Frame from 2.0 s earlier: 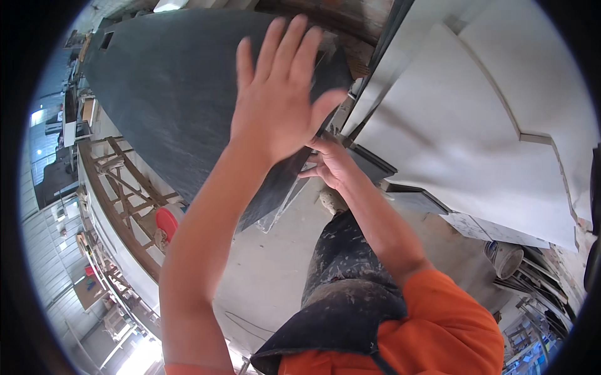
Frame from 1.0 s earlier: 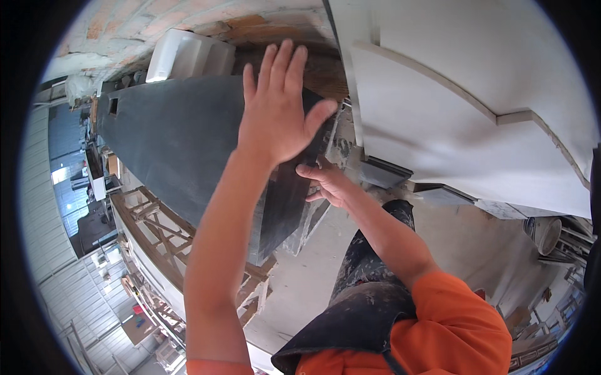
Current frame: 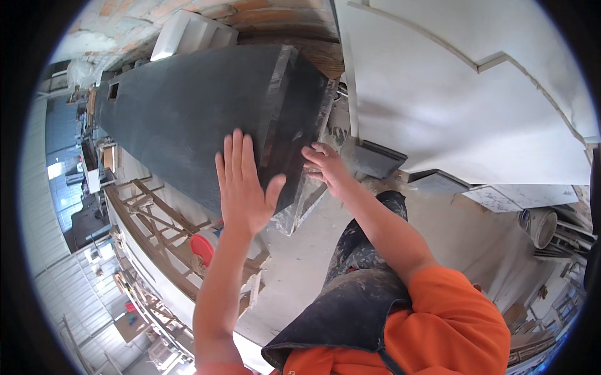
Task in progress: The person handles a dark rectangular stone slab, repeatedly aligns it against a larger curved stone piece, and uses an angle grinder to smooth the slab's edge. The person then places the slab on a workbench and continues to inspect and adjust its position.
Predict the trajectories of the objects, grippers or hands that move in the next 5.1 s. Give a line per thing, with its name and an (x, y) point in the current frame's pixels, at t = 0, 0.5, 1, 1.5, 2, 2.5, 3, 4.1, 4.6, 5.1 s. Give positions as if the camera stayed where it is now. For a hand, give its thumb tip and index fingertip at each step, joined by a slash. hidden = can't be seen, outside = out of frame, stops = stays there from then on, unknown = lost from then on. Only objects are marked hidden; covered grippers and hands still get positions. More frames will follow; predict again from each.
dark stone panel with taped edge: (296, 131) (291, 145) (299, 140) (287, 164) (291, 171) (306, 159) (290, 140) stops
left hand: (279, 172)/(247, 135) (290, 254)/(267, 243) (317, 262)/(301, 257) (333, 266)/(323, 263) (326, 261)/(319, 258) (322, 263)/(315, 259) (305, 262)/(292, 259) unknown
right hand: (304, 148)/(312, 145) (312, 130)/(310, 135) (322, 107)/(311, 120) (294, 106)/(283, 117) (281, 113)/(280, 111) (299, 99)/(292, 104) (339, 105)/(331, 117) (293, 47)/(308, 63) (256, 173)/(275, 182) (286, 47)/(300, 63)

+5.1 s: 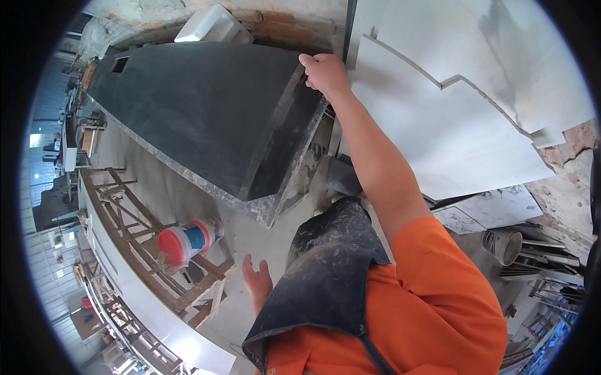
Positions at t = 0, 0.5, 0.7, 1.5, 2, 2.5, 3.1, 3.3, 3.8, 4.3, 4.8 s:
dark stone panel with taped edge: (287, 139) (287, 139) (287, 139) (291, 137) (300, 141) (293, 141) (293, 132) stops
left hand: (262, 261)/(248, 255) (262, 250)/(247, 242) (265, 250)/(249, 241) (279, 268)/(265, 264) (275, 266)/(260, 261) (272, 266)/(257, 259) (275, 263)/(263, 253) (284, 256)/(276, 243) (321, 229)/(317, 211) (348, 181)/(353, 164) (344, 180)/(349, 168)
right hand: (301, 58)/(308, 74) (247, 166)/(261, 180) (238, 207)/(254, 213) (300, 141)/(300, 141) (318, 150)/(316, 148) (310, 146)/(306, 145) (329, 182)/(328, 176) (379, 233)/(381, 227) (407, 233)/(413, 223) (414, 207)/(419, 194) (409, 217)/(411, 209)

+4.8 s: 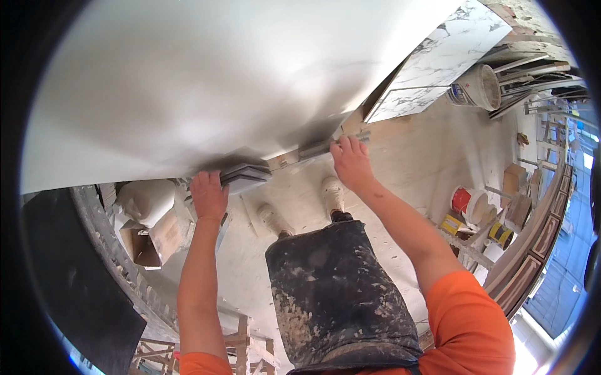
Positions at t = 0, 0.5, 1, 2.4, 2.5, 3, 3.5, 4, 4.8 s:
stack of dark stone slabs: (235, 179) (267, 188) (275, 203) (398, 287) (410, 283) (425, 250) (422, 316) (408, 371) outside
dark rectangular stone slab: (331, 146) (339, 169) (364, 215) (391, 317) (397, 318) (383, 353) (287, 333) (300, 340) (339, 363)
left hand: (226, 189)/(216, 172) (226, 220)/(225, 201) (224, 223)/(224, 206) (320, 256)/(314, 233) (338, 250)/(334, 228) (398, 181)/(402, 170) (415, 255)/(420, 242) (418, 332)/(424, 323) (418, 370)/(421, 365)
right hand: (341, 158)/(335, 145) (347, 188)/(347, 187) (365, 235)/(362, 230) (365, 329)/(361, 326) (367, 328)/(363, 325) (345, 342)/(342, 338) (262, 327)/(256, 323) (279, 329)/(270, 325) (333, 355)/(326, 353)

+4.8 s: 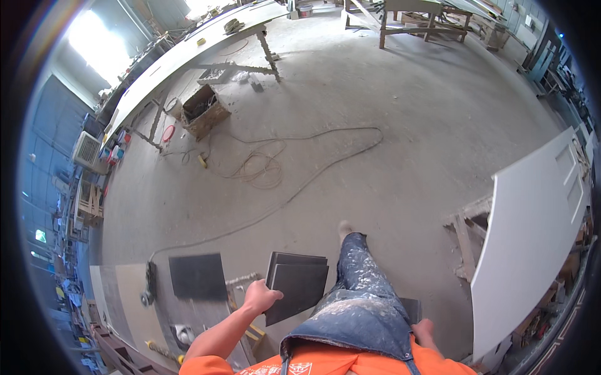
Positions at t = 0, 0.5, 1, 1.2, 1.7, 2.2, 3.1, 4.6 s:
stack of dark stone slabs: (296, 284) (223, 183) (188, 102) (183, 84) (171, 61) (168, 56) (179, 76) (178, 62)
dark rectangular stone slab: (410, 312) (378, 210) (327, 122) (305, 110) (268, 94) (254, 98) (240, 91) (217, 60)
left hand: (280, 296)/(271, 294) (206, 185)/(203, 187) (172, 93)/(171, 96) (164, 73)/(165, 76) (157, 50)/(162, 50) (154, 48)/(159, 47) (173, 64)/(178, 63) (210, 48)/(208, 54)
right hand: (413, 327)/(418, 327) (385, 224)/(392, 226) (333, 126)/(341, 126) (310, 111)/(318, 111) (269, 94)/(276, 95) (254, 98)/(260, 99) (231, 90)/(237, 92) (228, 70)/(229, 75)

